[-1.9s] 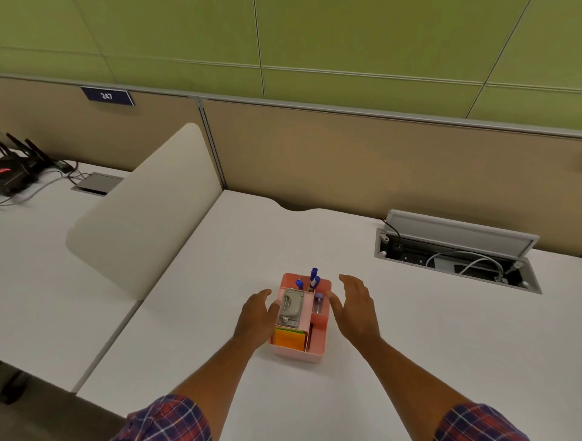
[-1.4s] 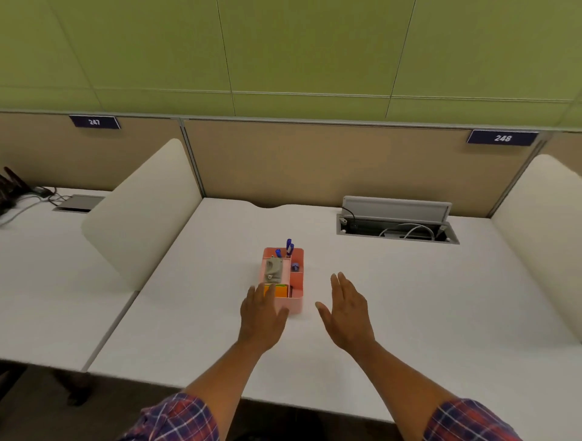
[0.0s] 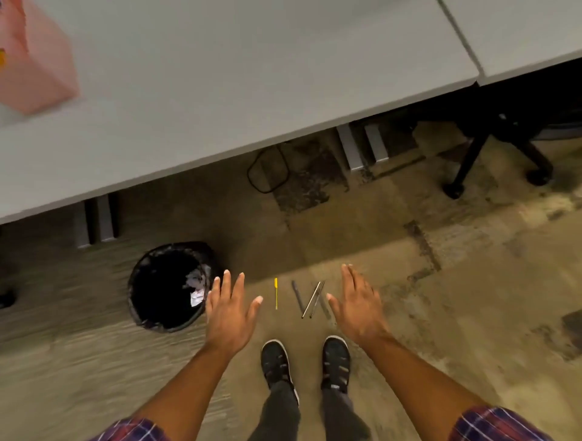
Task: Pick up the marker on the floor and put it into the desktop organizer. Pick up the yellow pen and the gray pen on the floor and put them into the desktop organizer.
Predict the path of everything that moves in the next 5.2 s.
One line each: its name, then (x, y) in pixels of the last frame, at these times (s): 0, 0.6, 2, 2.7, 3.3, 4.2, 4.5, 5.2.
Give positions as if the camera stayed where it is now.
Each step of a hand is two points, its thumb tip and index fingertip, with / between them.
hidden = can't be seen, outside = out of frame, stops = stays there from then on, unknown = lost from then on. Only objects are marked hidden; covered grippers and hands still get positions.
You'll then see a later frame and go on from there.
yellow pen: (276, 292) (276, 292) (277, 280) (229, 292) (48, 245) outside outside outside
gray pen: (297, 296) (297, 296) (284, 293) (241, 308) (66, 274) outside outside outside
left hand: (260, 295)/(242, 275) (274, 289)/(270, 286) (276, 287)/(285, 286) (241, 311)/(246, 304) (72, 272)/(79, 272) outside outside outside
right hand: (329, 291)/(346, 266) (306, 289)/(308, 284) (282, 279)/(284, 280) (237, 283)/(237, 286) (45, 234)/(45, 222) outside outside outside

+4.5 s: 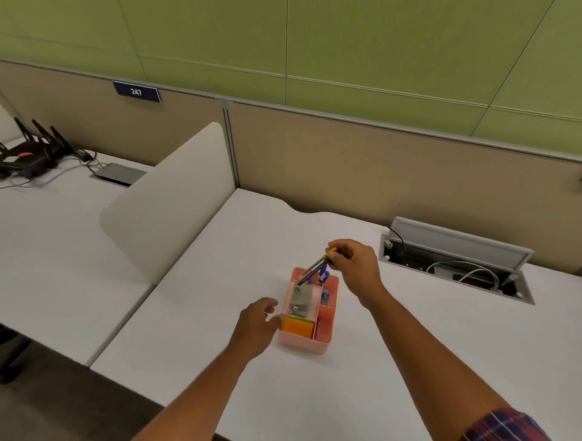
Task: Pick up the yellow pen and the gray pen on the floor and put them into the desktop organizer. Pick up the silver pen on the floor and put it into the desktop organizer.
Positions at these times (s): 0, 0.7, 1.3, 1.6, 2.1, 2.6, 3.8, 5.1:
yellow pen: (317, 264) (307, 266) stops
left hand: (281, 316)/(276, 303) (274, 297)/(265, 287) (285, 295)/(273, 280) (291, 304)/(274, 282) (306, 418)/(288, 361) outside outside outside
right hand: (333, 254)/(330, 249) (310, 258)/(305, 255) (322, 263)/(327, 252) (339, 287)/(356, 270) (346, 414)/(373, 374) outside outside outside

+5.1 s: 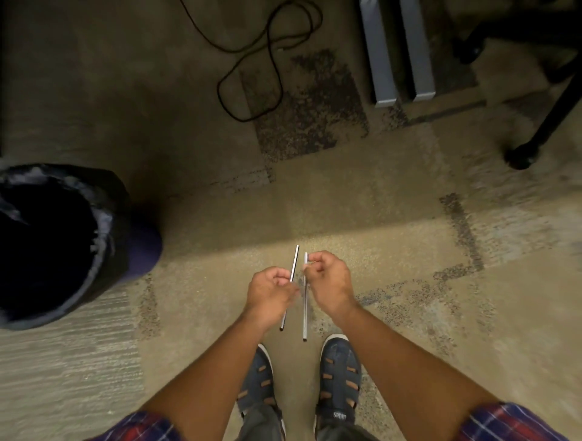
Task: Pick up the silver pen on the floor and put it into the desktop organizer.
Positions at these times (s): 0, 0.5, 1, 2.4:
silver striped pen: (290, 286) (293, 333) hidden hidden
silver striped pen: (306, 296) (311, 329) hidden hidden
left hand: (293, 287)/(294, 282) (300, 331)/(319, 308) unknown
right hand: (306, 268)/(304, 258) (318, 246)/(311, 224) unknown

